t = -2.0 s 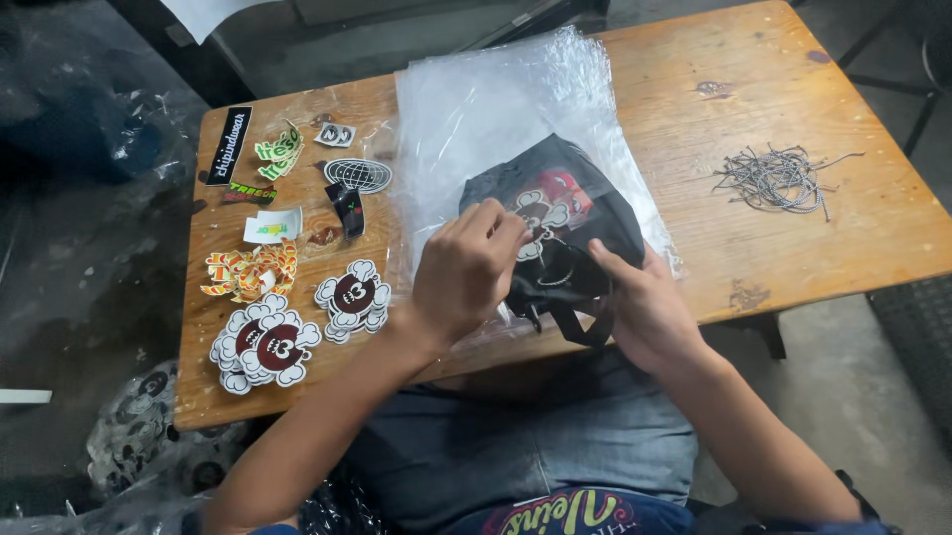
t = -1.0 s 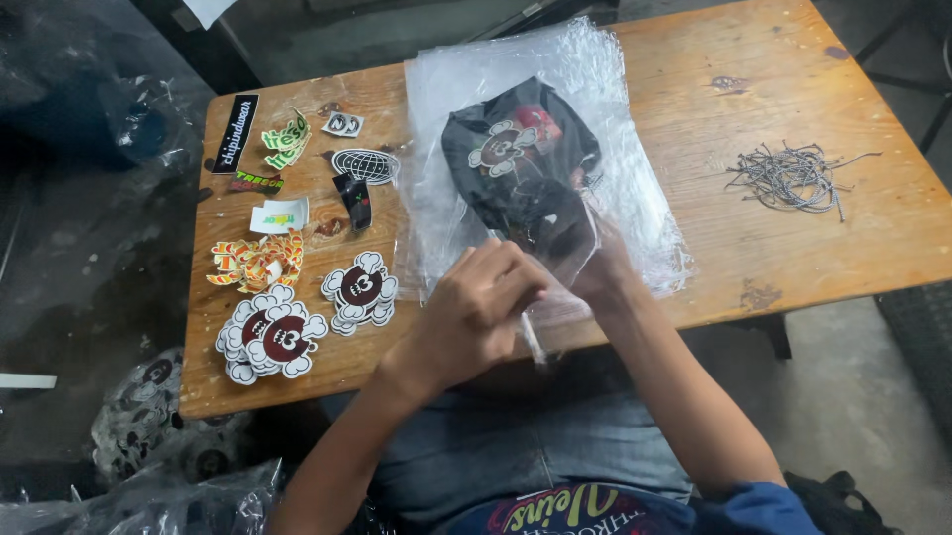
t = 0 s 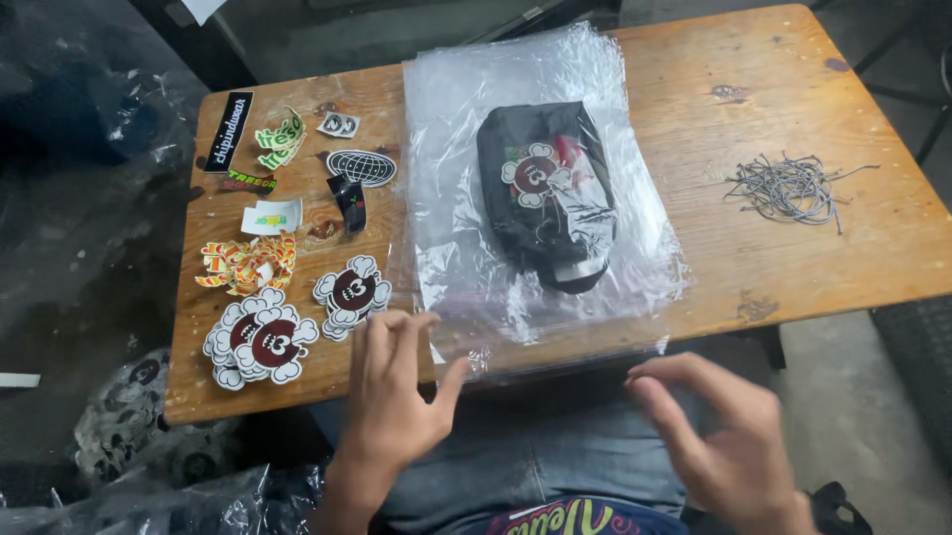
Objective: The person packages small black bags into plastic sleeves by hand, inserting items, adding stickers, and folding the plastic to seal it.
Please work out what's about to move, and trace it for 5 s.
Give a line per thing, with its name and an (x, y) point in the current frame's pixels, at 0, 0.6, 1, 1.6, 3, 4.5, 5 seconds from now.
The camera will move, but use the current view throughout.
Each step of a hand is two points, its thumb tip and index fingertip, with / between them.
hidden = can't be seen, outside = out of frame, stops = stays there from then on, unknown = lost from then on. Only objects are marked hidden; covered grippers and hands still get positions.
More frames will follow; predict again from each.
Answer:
black pouch with anime print: (544, 186) (524, 185) (499, 183) (499, 183) (542, 180) (552, 183) (552, 183)
clear plastic sleeve: (528, 215) (510, 211) (469, 213) (503, 214) (517, 205) (534, 209) (532, 206)
small black sticker: (348, 202) (348, 202) (339, 198) (364, 182) hidden hidden hidden
left hand: (465, 362)/(439, 322) (486, 260)/(470, 216) (482, 335)/(496, 338) (494, 358)/(480, 300) (491, 312)/(517, 284) (413, 362)/(449, 322) (423, 345)/(486, 308)
right hand: (634, 378)/(628, 379) (513, 236)/(525, 185) (358, 236)/(354, 224) (352, 201)/(350, 197) (506, 258)/(542, 198) (698, 335)/(683, 319) (663, 310)/(627, 281)

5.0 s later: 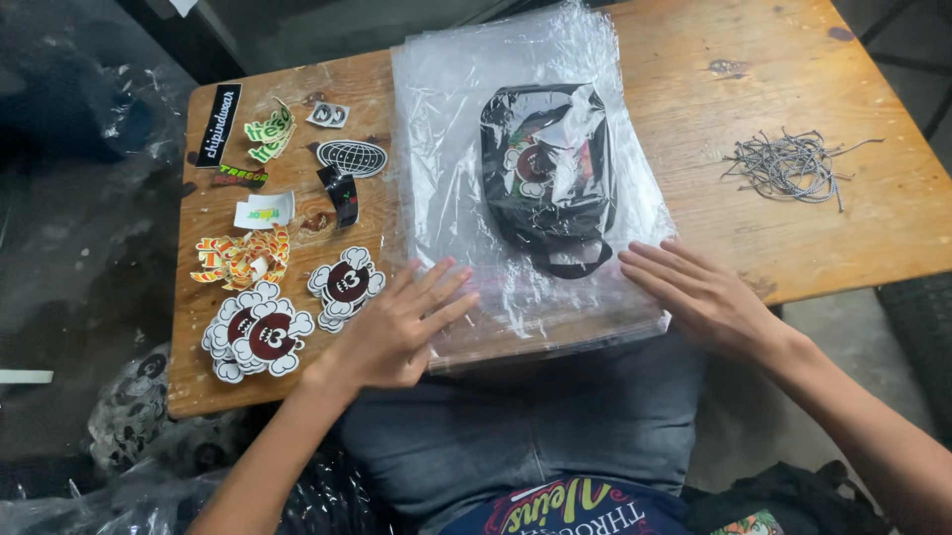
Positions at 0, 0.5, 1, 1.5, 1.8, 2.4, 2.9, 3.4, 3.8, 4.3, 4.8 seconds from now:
black pouch with anime print: (546, 171) (546, 171) (546, 171) (546, 171) (541, 168) (535, 131) (460, 222) outside outside outside outside
clear plastic sleeve: (524, 193) (522, 171) (519, 155) (512, 152) (518, 150) (523, 117) (472, 180) outside outside outside outside
left hand: (419, 335)/(480, 298) (435, 268)/(455, 273) (423, 223)/(422, 228) (417, 222)/(407, 208) (487, 263)/(520, 209) (498, 210)/(491, 149) (340, 259)/(307, 212) outside outside outside outside
right hand: (659, 296)/(621, 267) (663, 220)/(645, 240) (631, 173)/(637, 180) (625, 160)/(624, 174) (621, 158)/(624, 165) (562, 174)/(556, 155) (559, 212)/(526, 190) outside outside outside outside

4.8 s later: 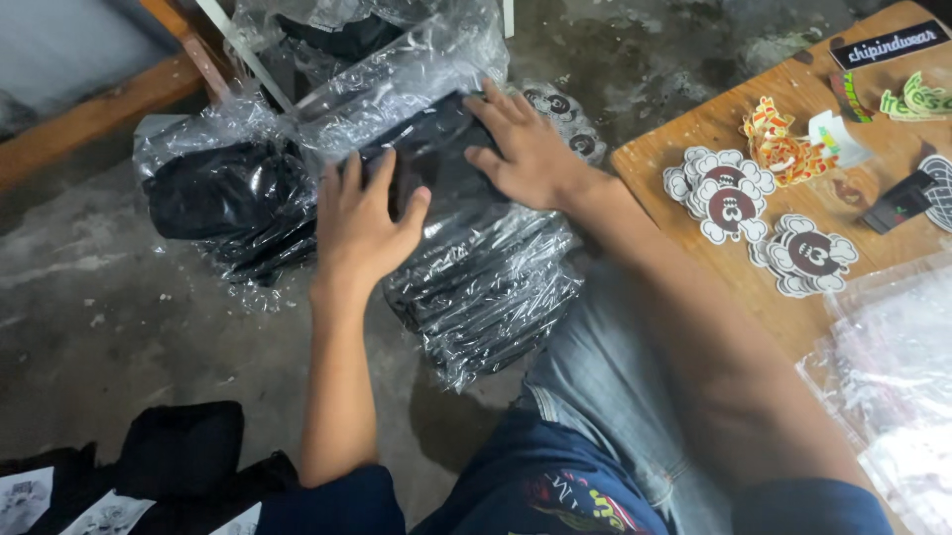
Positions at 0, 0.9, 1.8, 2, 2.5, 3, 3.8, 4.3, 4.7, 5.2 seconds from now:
left hand: (424, 188)/(391, 148) (907, 387)/(935, 372) outside outside outside outside outside outside (944, 463)/outside (832, 450)/(840, 457)
right hand: (467, 148)/(465, 96) outside outside outside outside outside outside outside unknown

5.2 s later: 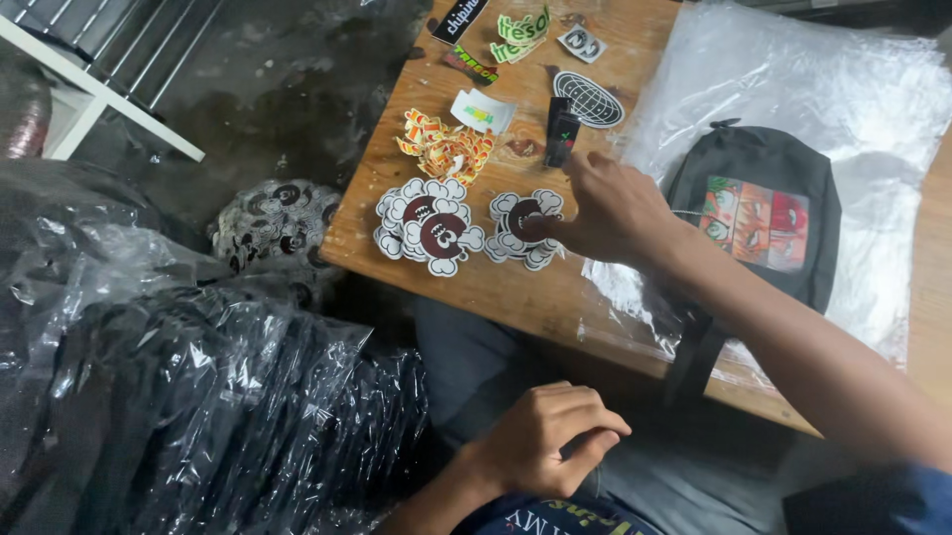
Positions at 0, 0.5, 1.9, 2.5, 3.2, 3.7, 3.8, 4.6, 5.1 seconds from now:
black pouch with anime print: (751, 223) (751, 223) (751, 223) (751, 223) (751, 223) (751, 223) (751, 223) (765, 223) (792, 160)
skull and crossbones hang tag: (527, 221) (535, 214) (759, 194) (755, 197) (775, 192) (757, 214) (757, 216) (826, 238) (831, 222)
black and white string: (854, 249) (685, 214) (838, 190) (840, 187) (842, 183) (859, 188) (857, 191) (908, 196) (849, 205)
left hand: (614, 433)/(623, 434) (599, 350)/(612, 343) (808, 165)/(818, 170) (807, 175)/(820, 168) (818, 183)/(852, 159) (815, 208)/(856, 194) (817, 213)/(862, 200) (756, 327)/(781, 323) (783, 204)/(821, 201)
right hand: (528, 224)/(571, 180) (564, 186)/(576, 182) (835, 189)/(852, 185) (817, 195)/(830, 188) (840, 185)/(826, 170) (898, 179)/(884, 175) (911, 180)/(900, 173) (910, 200)/(906, 203) (840, 236)/(852, 203)

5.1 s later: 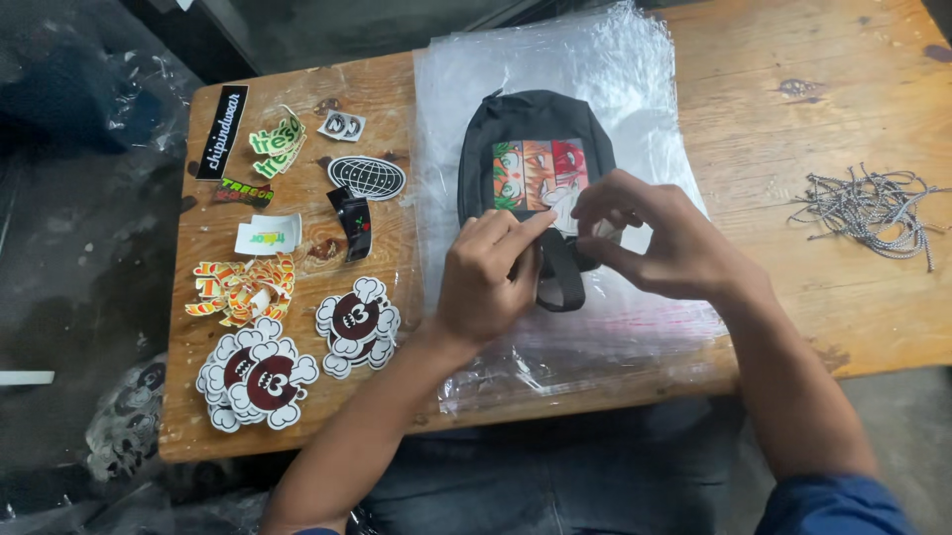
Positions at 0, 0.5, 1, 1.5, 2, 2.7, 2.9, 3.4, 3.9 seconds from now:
skull and crossbones hang tag: (592, 220) (581, 229) (589, 244) (590, 248) (587, 245) (586, 267) stops
black and white string: (573, 220) (561, 240) (549, 248) (557, 245) (561, 243) (556, 244) (556, 243) (550, 242) (547, 243)
right hand: (583, 247)/(571, 219) (569, 260)/(568, 237) (587, 235)/(582, 220) (579, 248)/(574, 226) (581, 199)/(571, 195) (566, 216)/(563, 204) (555, 216)/(554, 203) (549, 225)/(547, 211) (552, 231)/(541, 224)

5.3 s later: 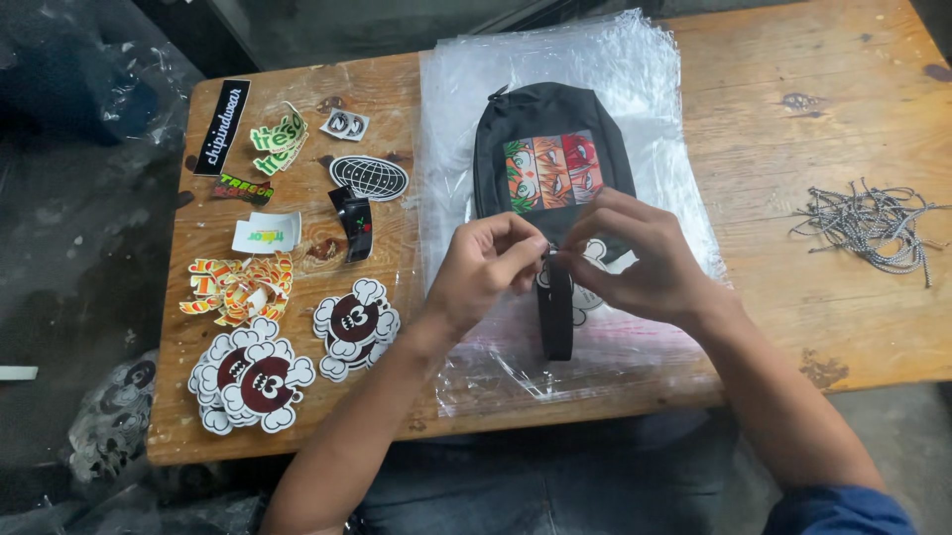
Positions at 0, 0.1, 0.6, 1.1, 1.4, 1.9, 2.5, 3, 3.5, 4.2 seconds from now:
black pouch with anime print: (553, 172) (553, 172) (553, 172) (553, 172) (553, 172) (553, 172) (553, 172) (553, 172) (557, 188) (557, 196)
skull and crossbones hang tag: (592, 279) (592, 279) (590, 285) (590, 283) (587, 282) (590, 280) (597, 279) (598, 271) (592, 308) (601, 323)
black and white string: (549, 254) (549, 254) (566, 256) (554, 255) (547, 255) (553, 253) (552, 259) (556, 251) (557, 268) (554, 274)
left hand: (543, 241)/(550, 251) (542, 241)/(548, 252) (558, 243)/(570, 240) (549, 234)/(557, 238) (545, 237)/(553, 241) (551, 246)/(554, 249) (548, 233)/(555, 240) (547, 244)/(551, 251) (538, 252)/(537, 260) (527, 245)/(531, 255)
right hand: (561, 252)/(562, 249) (559, 259)/(562, 255) (568, 235)/(569, 248) (559, 243)/(555, 233) (559, 236)/(555, 239) (562, 246)/(558, 248) (562, 237)/(555, 233) (578, 223)/(577, 217) (586, 269)/(606, 220) (610, 346)/(581, 312)

